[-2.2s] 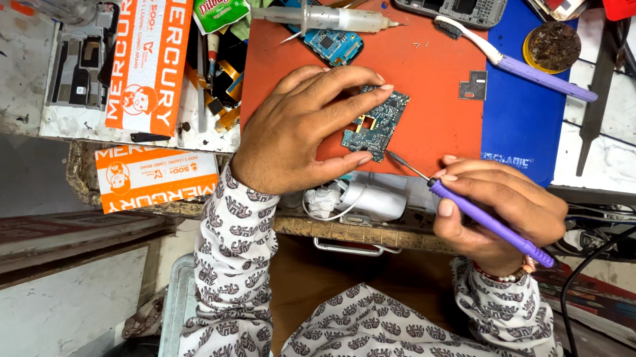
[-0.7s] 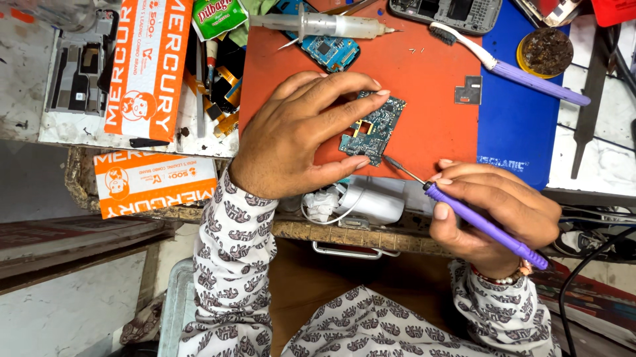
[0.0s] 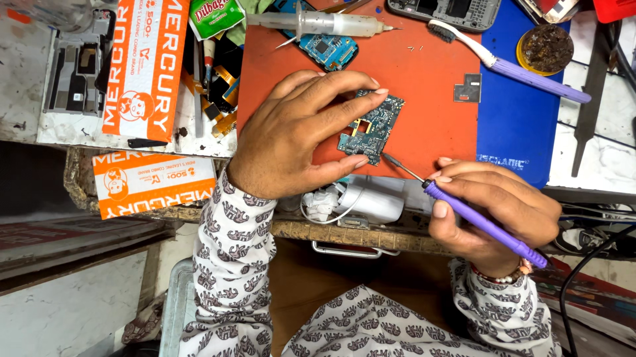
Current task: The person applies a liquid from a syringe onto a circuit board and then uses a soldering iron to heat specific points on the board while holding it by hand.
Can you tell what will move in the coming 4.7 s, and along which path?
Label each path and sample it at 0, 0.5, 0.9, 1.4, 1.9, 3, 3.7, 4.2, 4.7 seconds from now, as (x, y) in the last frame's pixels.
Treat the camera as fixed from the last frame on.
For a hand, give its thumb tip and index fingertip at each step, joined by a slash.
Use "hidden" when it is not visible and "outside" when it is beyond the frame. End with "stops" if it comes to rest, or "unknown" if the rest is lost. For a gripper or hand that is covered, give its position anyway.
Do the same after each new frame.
purple-handled soldering iron: (466, 211) (467, 212) (470, 211) (471, 211) (469, 212) (492, 206) stops
dark teal circuit board with square cutout: (373, 127) (373, 127) (373, 126) (374, 126) (375, 126) (386, 116) stops
left hand: (358, 164)/(384, 92) (358, 164)/(384, 93) (359, 163)/(384, 91) (359, 162)/(386, 91) (361, 163)/(388, 89) (376, 156)/(403, 76) stops
right hand: (436, 189)/(448, 177) (437, 190)/(449, 178) (439, 191)/(453, 178) (443, 188)/(453, 177) (441, 187)/(451, 177) (465, 181)/(479, 170) (466, 177)/(476, 168) stops

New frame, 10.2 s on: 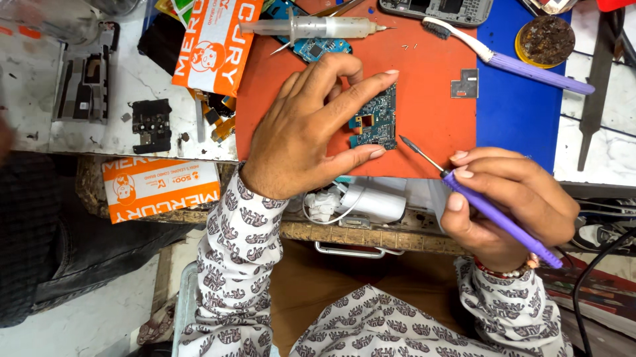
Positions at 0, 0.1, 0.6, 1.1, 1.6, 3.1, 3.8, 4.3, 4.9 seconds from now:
right hand: (453, 179)/(466, 169) (451, 179)/(462, 169) (444, 180)/(452, 169) stops

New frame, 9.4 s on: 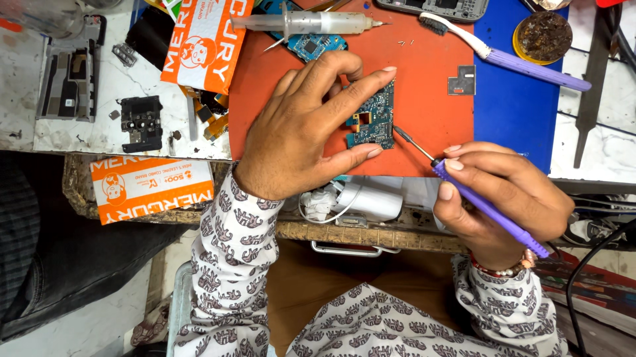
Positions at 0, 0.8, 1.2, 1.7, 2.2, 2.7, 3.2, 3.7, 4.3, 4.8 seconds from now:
purple-handled soldering iron: (471, 194) (505, 195) (509, 194) (509, 190) (502, 189) (502, 188) (499, 187) (505, 188) stops
dark teal circuit board with square cutout: (374, 116) (386, 117) (372, 122) (369, 134) (370, 137) (369, 135) (369, 136) (355, 106) (366, 102) (386, 115)
left hand: (370, 158)/(389, 68) (369, 153)/(391, 68) (363, 164)/(384, 75) (370, 185)/(382, 82) (374, 193)/(376, 85) (370, 181)/(378, 85) (369, 184)/(378, 84) (344, 122)/(335, 42) (331, 111)/(334, 43) (377, 168)/(358, 44)
right hand: (440, 172)/(455, 160) (481, 181)/(496, 165) (496, 191)/(500, 165) (499, 191)/(501, 161) (490, 192)/(492, 158) (490, 192)/(492, 157) (487, 191)/(490, 156) (495, 190)/(495, 155) (489, 184)/(495, 156) (491, 185)/(496, 155)

